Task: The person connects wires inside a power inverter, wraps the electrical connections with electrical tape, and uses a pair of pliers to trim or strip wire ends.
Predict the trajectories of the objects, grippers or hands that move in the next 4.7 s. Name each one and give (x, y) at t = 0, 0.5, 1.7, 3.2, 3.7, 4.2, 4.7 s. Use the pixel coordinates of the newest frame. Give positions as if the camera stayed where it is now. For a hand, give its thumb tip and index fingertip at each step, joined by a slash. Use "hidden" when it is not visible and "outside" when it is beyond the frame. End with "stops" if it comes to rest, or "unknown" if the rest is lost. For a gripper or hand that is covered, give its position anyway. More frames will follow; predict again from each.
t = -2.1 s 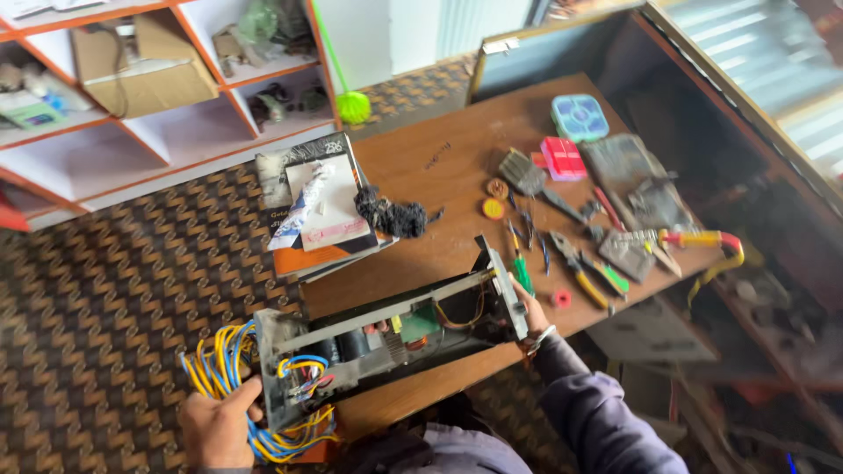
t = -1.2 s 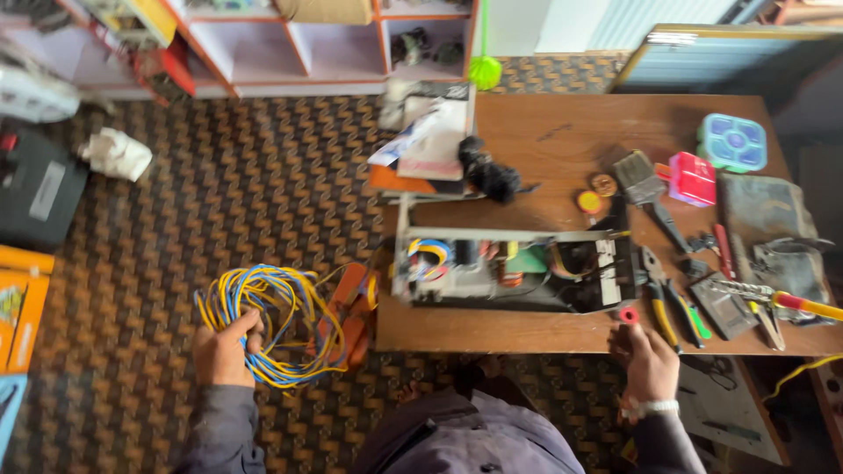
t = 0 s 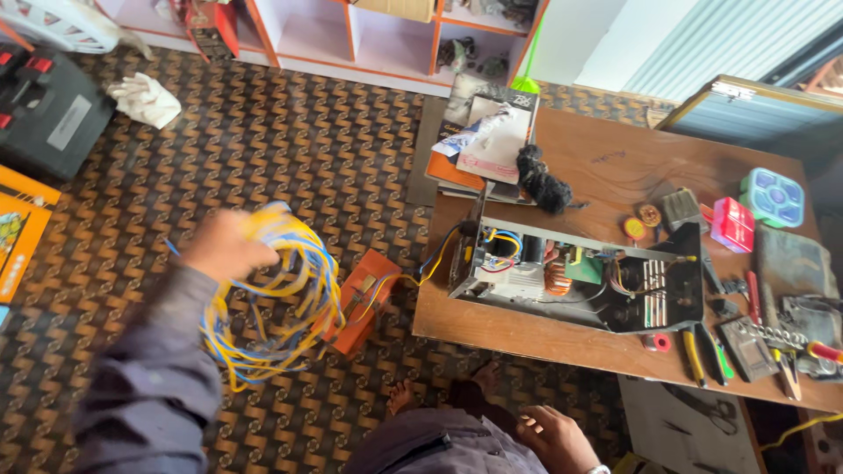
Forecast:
coil of yellow and blue wire: (273, 300) (309, 218) stops
yellow inverter lead wire: hidden hidden hidden (499, 264) (499, 267) (494, 273) (486, 276)
left hand: (272, 255)/(262, 240) (223, 149)/(180, 126) (431, 437)/(428, 425) (466, 292)/(459, 274) (480, 296)/(472, 267) (485, 288)/(463, 265) (478, 291)/(457, 263)
right hand: (521, 429)/(520, 414) (522, 434)/(527, 424) outside (501, 288)/(504, 277) (503, 288)/(503, 273) (499, 294)/(503, 287) (487, 291)/(479, 292)

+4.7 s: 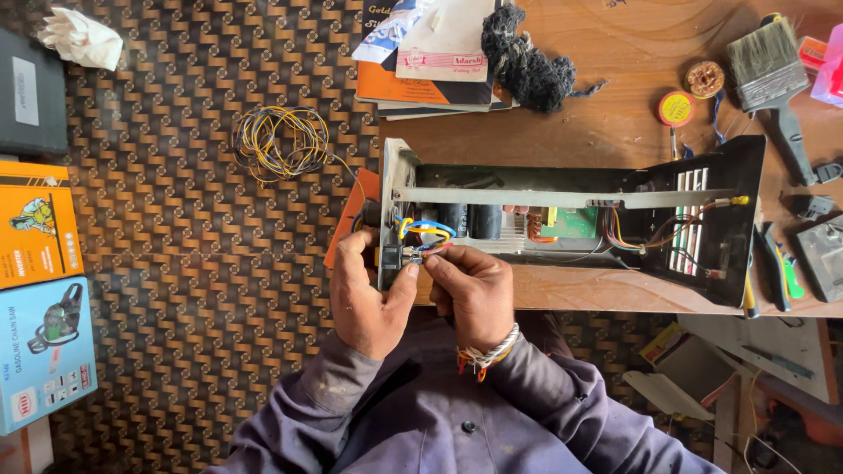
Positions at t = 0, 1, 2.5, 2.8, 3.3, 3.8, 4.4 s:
left hand: (411, 266)/(375, 234) (407, 266)/(376, 230) (421, 260)/(388, 233) (414, 258)/(381, 229) (413, 257)/(383, 231) (416, 262)/(382, 229) (419, 273)/(396, 222)

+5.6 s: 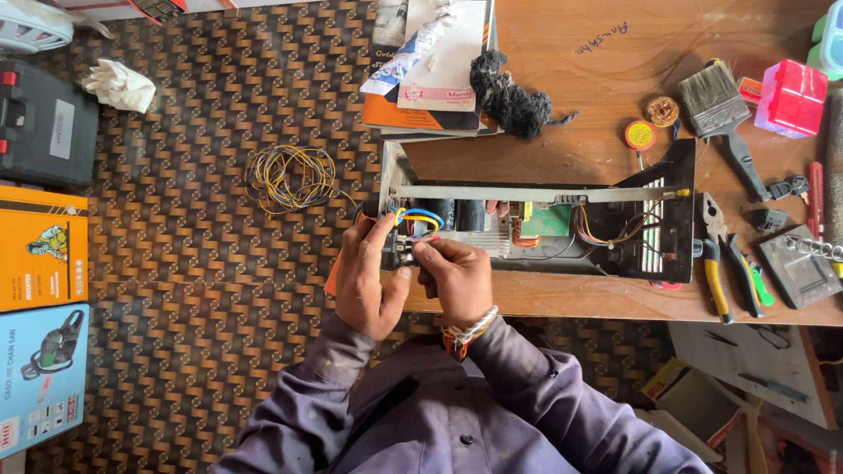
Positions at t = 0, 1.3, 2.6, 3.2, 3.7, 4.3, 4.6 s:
open metal power inverter: (535, 221) (542, 226) (526, 238) (465, 247) (449, 246) (463, 256) (468, 249)
yellow inverter lead wire: (425, 222) (432, 222) (433, 218) (470, 243) (444, 260) (433, 266) (434, 265)
left hand: (404, 268)/(386, 213) (402, 260)/(389, 216) (397, 258)/(387, 214) (381, 291)/(346, 213) (375, 307)/(368, 233) (372, 289)/(362, 239) (376, 288)/(361, 238)
right hand: (421, 245)/(412, 253) (426, 246)/(420, 251) (427, 237)/(421, 244) (462, 265)/(460, 272) (440, 274)/(432, 273) (427, 276)/(421, 277) (426, 279)/(419, 275)

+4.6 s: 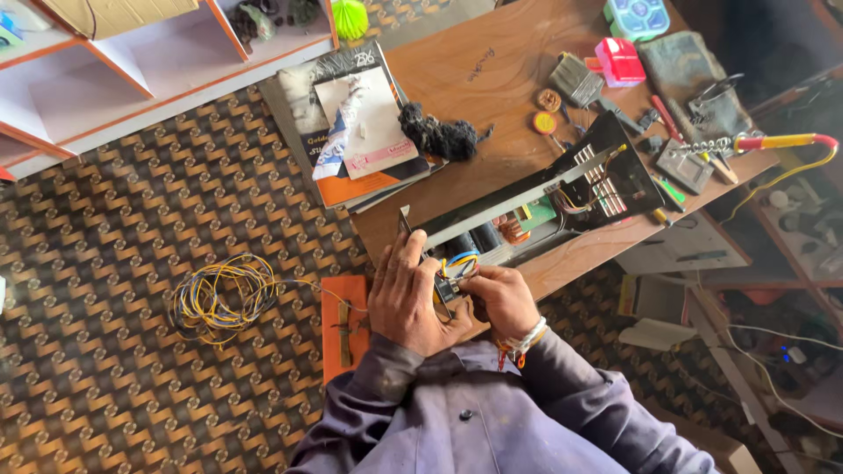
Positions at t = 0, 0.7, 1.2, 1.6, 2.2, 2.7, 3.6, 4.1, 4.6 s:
open metal power inverter: (529, 215) (531, 205) (532, 200) (538, 195) (546, 188) stops
short blue wire piece: hidden hidden hidden hidden hidden hidden (573, 125) (546, 112) (670, 186)
yellow inverter lead wire: (465, 267) (492, 266) (486, 273) (496, 264) (491, 262) (495, 250) (518, 261) (506, 247) (506, 247)
left hand: (464, 294)/(434, 260) (455, 291)/(431, 249) (462, 283)/(450, 259) (448, 255)/(456, 243) (451, 239)/(451, 240) (488, 235)/(496, 231) (516, 268)/(514, 263) (540, 282)/(538, 272) (649, 236)/(640, 217)
right hand: (467, 281)/(456, 283) (518, 281)/(509, 285) (505, 290)/(506, 288) (520, 275)/(507, 267) (518, 275)/(514, 290) (505, 272)/(505, 284) (616, 180)/(613, 179) (541, 140)/(541, 140) (662, 194)/(655, 197)

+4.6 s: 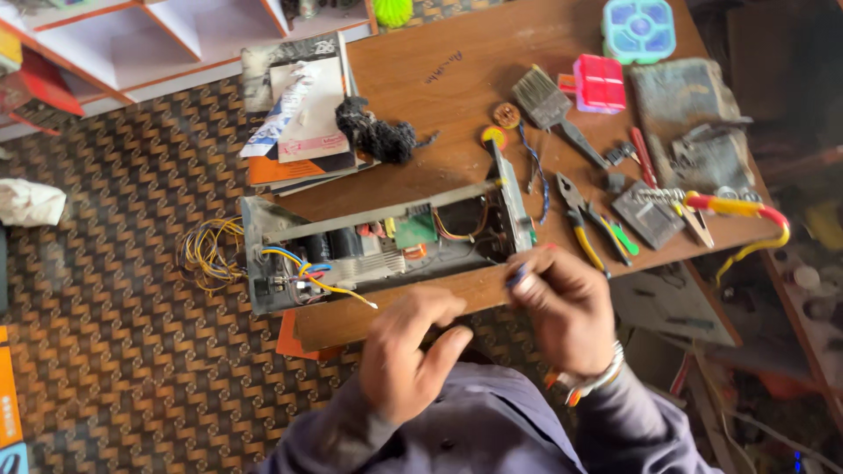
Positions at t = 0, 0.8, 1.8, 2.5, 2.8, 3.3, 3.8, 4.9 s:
black electrical tape roll: hidden hidden hidden hidden hidden hidden (679, 397) (402, 381)
short blue wire piece: (518, 278) (499, 383) (461, 414) (558, 310) hidden hidden hidden hidden
left hand: (462, 330)/(456, 306) (493, 389)/(497, 390) (455, 406)/(456, 414) (506, 379)/(498, 359) (514, 408)/(497, 382) (545, 432)/(531, 407) (705, 428)/(672, 360) (391, 388)/(383, 359)
right hand: (520, 283)/(515, 284) (504, 386)/(503, 385) (483, 440)/(477, 431) (702, 335)/(703, 328) (764, 337)/(782, 328) (806, 315)/(808, 304) (687, 423)/(691, 400) (424, 402)/(403, 390)

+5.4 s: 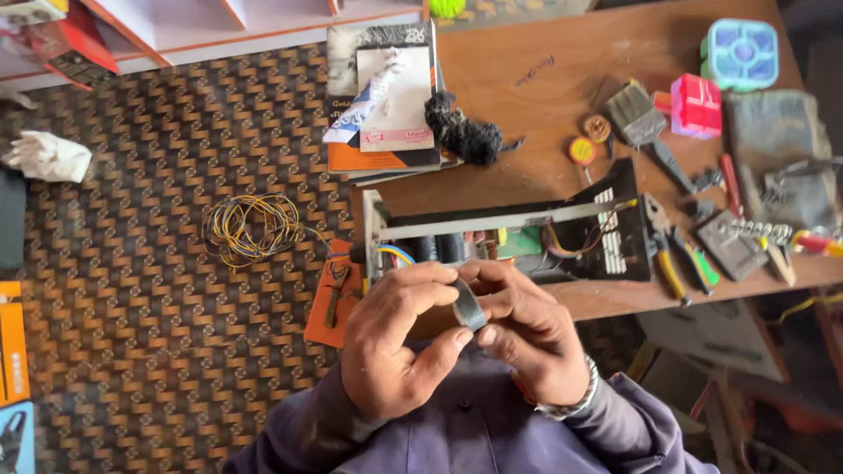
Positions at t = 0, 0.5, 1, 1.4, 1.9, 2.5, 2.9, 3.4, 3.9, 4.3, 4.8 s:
black electrical tape roll: (468, 305) (440, 318) (456, 326) (461, 325) (467, 329) (468, 330) (470, 333) (471, 335) (460, 326) (454, 328) (449, 332)
left hand: (460, 328)/(448, 290) (425, 341)/(415, 326) (427, 350)/(422, 337) (431, 344)/(423, 341) (438, 347)/(431, 340) (437, 347)/(429, 341) (434, 350)/(435, 341) (433, 349)/(429, 331) (440, 354)/(432, 345) (433, 347)/(425, 332) (423, 339)/(407, 347)
right hand: (477, 334)/(467, 322) (438, 358)/(441, 336) (441, 369)/(450, 341) (441, 364)/(453, 340) (440, 367)/(454, 344) (441, 370)/(455, 345) (440, 373)/(456, 350) (442, 368)/(466, 347) (460, 373)/(467, 338) (451, 374)/(454, 328) (444, 374)/(451, 341)

